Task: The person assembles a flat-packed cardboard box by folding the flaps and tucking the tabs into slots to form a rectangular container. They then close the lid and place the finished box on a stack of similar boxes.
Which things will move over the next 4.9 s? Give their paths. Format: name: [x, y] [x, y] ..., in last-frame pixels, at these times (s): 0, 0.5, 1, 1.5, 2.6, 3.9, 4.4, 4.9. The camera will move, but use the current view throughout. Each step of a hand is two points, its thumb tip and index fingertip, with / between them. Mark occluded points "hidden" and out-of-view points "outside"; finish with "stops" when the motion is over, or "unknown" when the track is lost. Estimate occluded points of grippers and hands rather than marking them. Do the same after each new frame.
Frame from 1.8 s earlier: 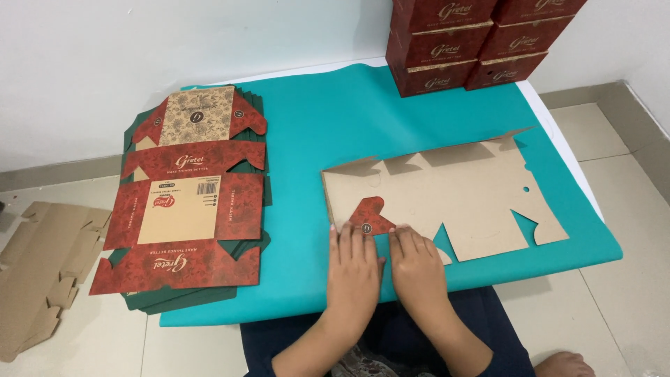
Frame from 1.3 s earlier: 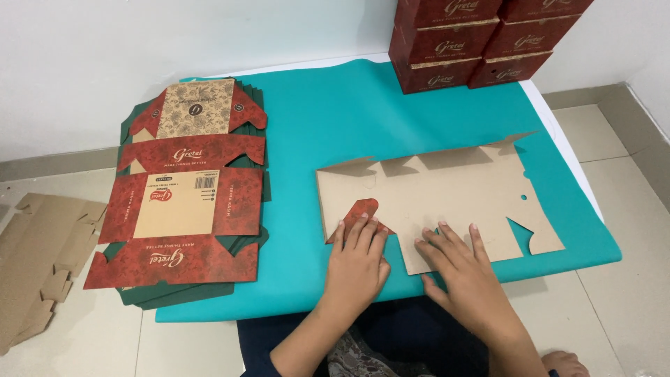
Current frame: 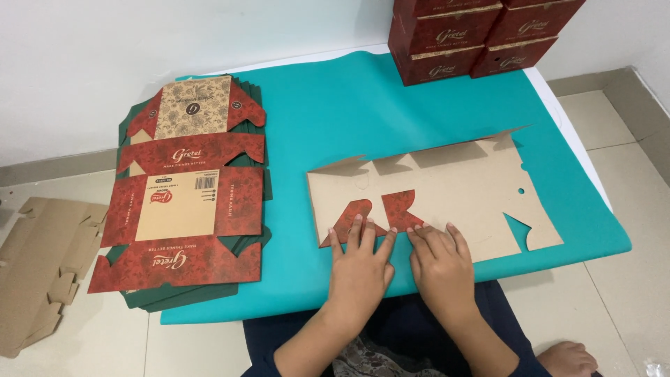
red and tan folding cardboard box: [424, 199] [426, 199] [427, 199] [420, 201] [407, 202] [402, 199] stops
left hand: [388, 263]/[393, 228] [389, 263]/[394, 228] [390, 265]/[395, 228] [416, 263]/[413, 229] [435, 289]/[405, 235] [485, 303]/[473, 236] [496, 309]/[481, 237] [504, 302]/[484, 229]
right hand: [417, 245]/[408, 232] [416, 243]/[410, 231] [414, 244]/[414, 238] [435, 278]/[433, 242] [428, 252]/[423, 237] [483, 250]/[474, 234] [514, 268]/[526, 228] [498, 227]/[521, 204]

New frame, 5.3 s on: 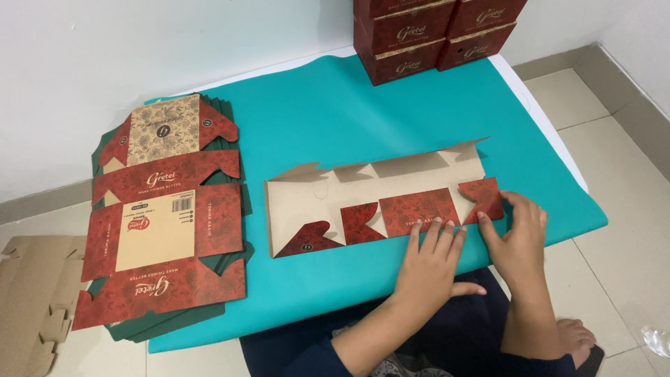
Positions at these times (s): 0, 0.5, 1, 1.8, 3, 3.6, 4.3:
red and tan folding cardboard box: [382, 198] [380, 195] [373, 195] [371, 194] [369, 186] [360, 178] [370, 174]
left hand: [484, 295]/[462, 227] [408, 222]/[408, 183] [424, 218]/[420, 209] [427, 214]/[425, 205] [425, 207]/[419, 204] [332, 222]/[320, 198] [374, 209]/[375, 210]
right hand: [481, 215]/[500, 194] [484, 220]/[482, 209] [450, 213]/[450, 200] [449, 207]/[440, 199] [459, 212]/[449, 202] [423, 202]/[417, 194] [420, 200]/[416, 194]

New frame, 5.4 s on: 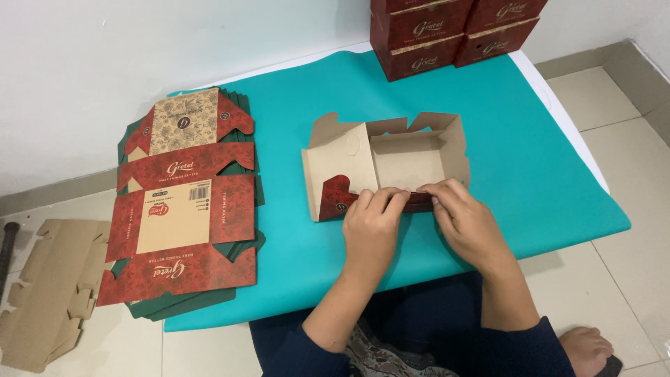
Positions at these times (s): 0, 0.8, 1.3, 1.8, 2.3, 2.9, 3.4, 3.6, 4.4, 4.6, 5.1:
red and tan folding cardboard box: [383, 165] [377, 163] [381, 168] [368, 146] [365, 128] [356, 118] stops
left hand: [403, 195]/[404, 196] [378, 206]/[385, 205] [376, 234]/[371, 213] [297, 169]/[306, 154] [331, 183]/[329, 166] [335, 169]/[329, 163] [337, 170]/[330, 164] [338, 171]/[332, 164] [317, 164]/[315, 160] [314, 160]/[314, 158] [330, 166]/[327, 160]
right hand: [432, 198]/[419, 191] [462, 200]/[440, 190] [430, 216]/[410, 205] [396, 199]/[377, 183] [367, 167]/[362, 159] [357, 160]/[350, 150] [354, 160]/[349, 149] [351, 163]/[344, 153] stops

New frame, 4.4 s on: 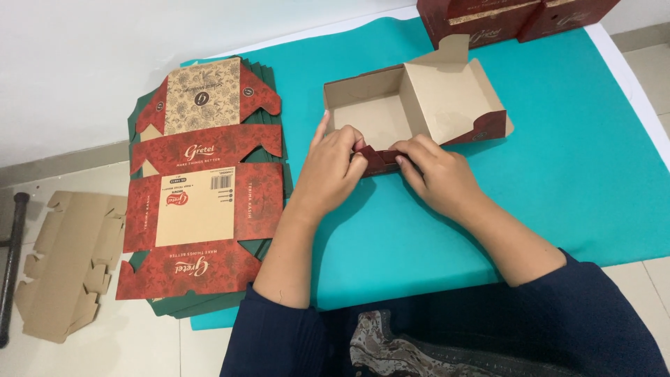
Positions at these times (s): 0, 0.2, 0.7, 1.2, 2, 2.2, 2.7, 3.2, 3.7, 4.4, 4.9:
red and tan folding cardboard box: [412, 108] [414, 108] [412, 108] [397, 127] [403, 139] [405, 135] [415, 144] [419, 149] [421, 156] [418, 136] [412, 143]
left hand: [362, 158]/[360, 154] [359, 154]/[359, 152] [376, 161]/[374, 154] [359, 136]/[357, 111] [347, 128]/[339, 91] [354, 130]/[344, 89] [376, 146]/[357, 99] [366, 141]/[352, 91] [374, 150]/[358, 95] [346, 139]/[362, 107] [337, 128]/[341, 91]
right hand: [399, 159]/[394, 150] [401, 159]/[394, 149] [400, 159]/[393, 151] [407, 163]/[418, 170] [478, 86]/[447, 81] [455, 109]/[458, 67] [467, 144]/[466, 85] [466, 143]/[465, 85] [458, 159]/[457, 98] [462, 137]/[461, 88] [457, 146]/[453, 94]

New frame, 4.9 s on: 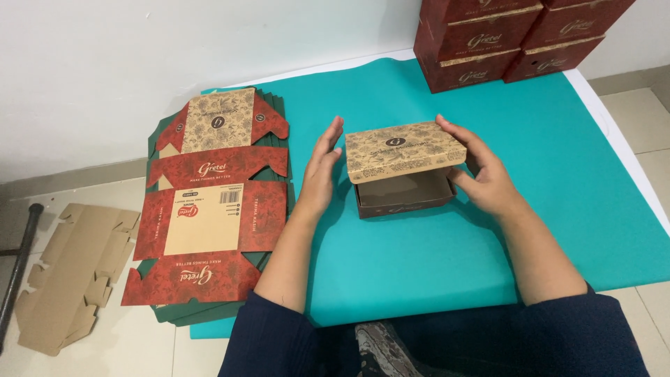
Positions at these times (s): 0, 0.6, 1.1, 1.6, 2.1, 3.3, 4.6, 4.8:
left hand: [338, 152]/[343, 120] [345, 159]/[354, 134] [346, 158]/[356, 135] [343, 155]/[357, 140] [345, 154]/[361, 138] [382, 218]/[367, 133] [382, 220]/[367, 135] [381, 214]/[366, 134]
right hand: [445, 172]/[440, 126] [440, 164]/[447, 130] [440, 163]/[443, 130] [441, 148]/[429, 127] [482, 147]/[452, 125] [440, 201]/[431, 187] [461, 197]/[467, 188] [460, 197]/[466, 190]

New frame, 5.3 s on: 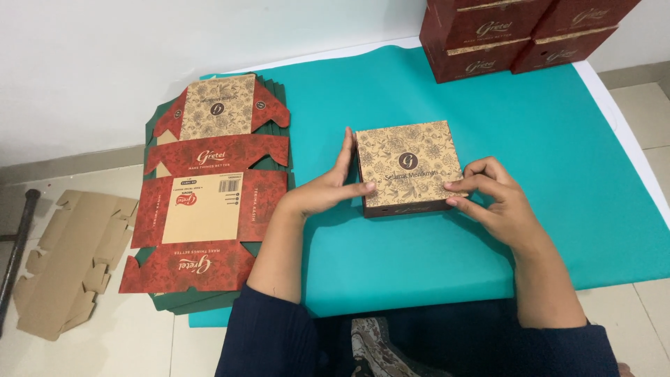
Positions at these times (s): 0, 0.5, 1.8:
red and tan folding cardboard box: [409, 168] [408, 169] outside
left hand: [378, 195]/[351, 128] [372, 200]/[354, 130] [356, 154]/[360, 143]
right hand: [447, 200]/[450, 187] [450, 204]/[448, 187] outside

